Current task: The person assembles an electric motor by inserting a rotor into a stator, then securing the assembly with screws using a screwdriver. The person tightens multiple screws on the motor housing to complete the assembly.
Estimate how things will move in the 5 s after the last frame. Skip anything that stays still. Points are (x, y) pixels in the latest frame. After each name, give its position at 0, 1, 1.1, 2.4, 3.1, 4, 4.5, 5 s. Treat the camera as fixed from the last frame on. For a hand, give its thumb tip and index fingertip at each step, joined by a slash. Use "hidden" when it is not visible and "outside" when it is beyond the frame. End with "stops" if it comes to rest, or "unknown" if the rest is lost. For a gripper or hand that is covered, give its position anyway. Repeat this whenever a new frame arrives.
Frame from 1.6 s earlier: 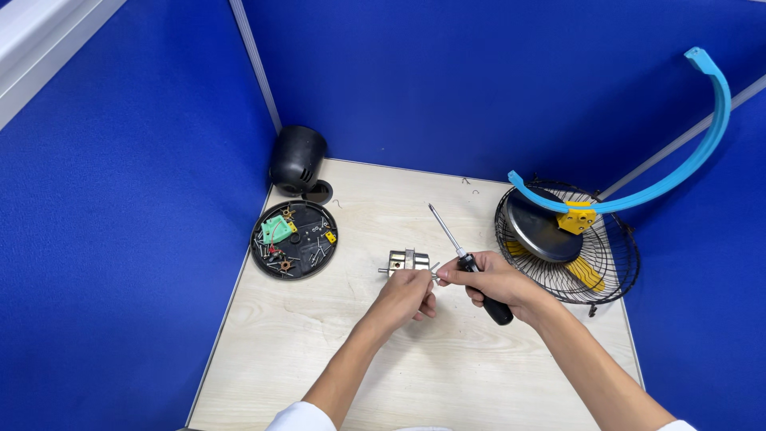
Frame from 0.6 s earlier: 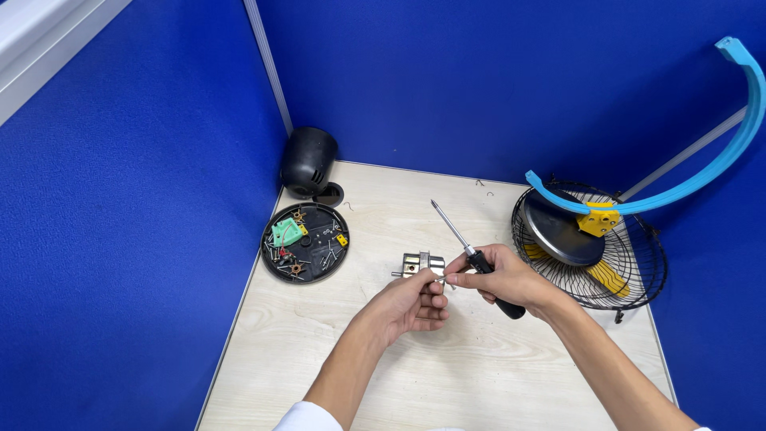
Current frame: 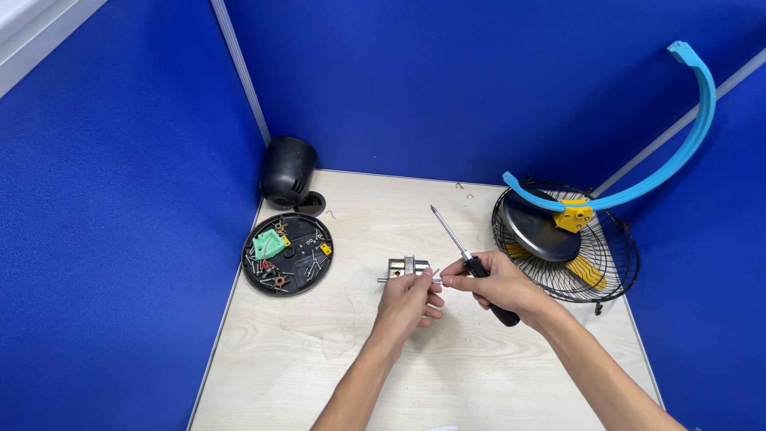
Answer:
black-handled screwdriver: (473, 265) (470, 273) (465, 269) (470, 258) (456, 250) (447, 252) (454, 262) (456, 265)
long silver screw: (437, 280) (431, 280) (429, 281) (434, 262) (429, 263) hidden hidden hidden
left hand: (429, 270)/(438, 294) (418, 284)/(414, 290) (414, 281)/(413, 288) (388, 274)/(387, 267) (394, 260)/(391, 254) (402, 259)/(397, 252) stops
right hand: (444, 284)/(446, 283) (448, 282)/(443, 284) (442, 279)/(442, 282) (440, 267)/(443, 266) (431, 259)/(433, 262) (429, 259)/(426, 253) (432, 265)/(433, 273) (429, 271)/(430, 271)

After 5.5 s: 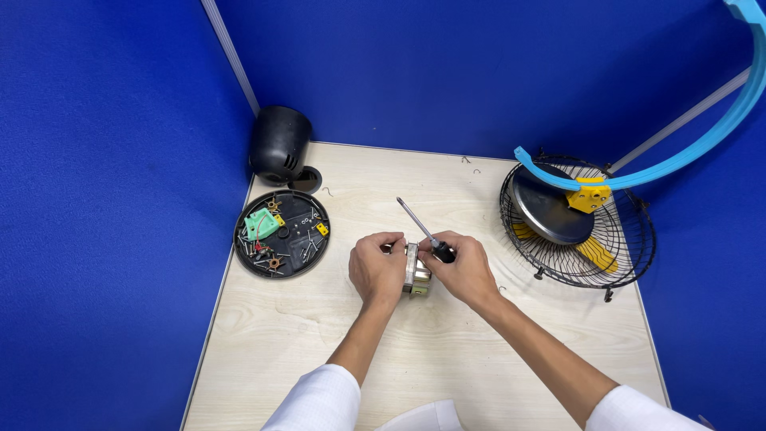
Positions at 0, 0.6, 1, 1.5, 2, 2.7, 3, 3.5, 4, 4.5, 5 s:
black-handled screwdriver: (436, 243) (456, 244) (455, 246) (453, 246) (452, 245) (448, 250) stops
left hand: (402, 241)/(400, 237) (400, 240)/(397, 237) (398, 242)/(404, 241) (396, 240)/(399, 240) (393, 242)/(399, 241) (390, 250)/(390, 245) (391, 251)/(387, 249) stops

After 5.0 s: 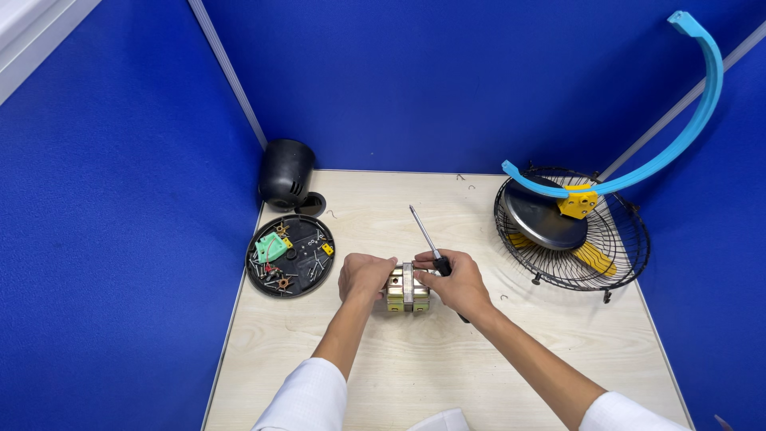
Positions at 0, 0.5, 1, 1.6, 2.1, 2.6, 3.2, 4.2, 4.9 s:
black-handled screwdriver: (440, 262) (439, 263) (441, 264) (445, 265) (481, 268) (485, 267) (471, 266) stops
right hand: (415, 274)/(418, 262) (416, 275)/(418, 262) (416, 274)/(418, 260) (420, 275)/(422, 263) (469, 259)/(463, 262) (481, 284)/(479, 269) (469, 283)/(467, 265) (469, 284)/(474, 262) (469, 273)/(468, 265)

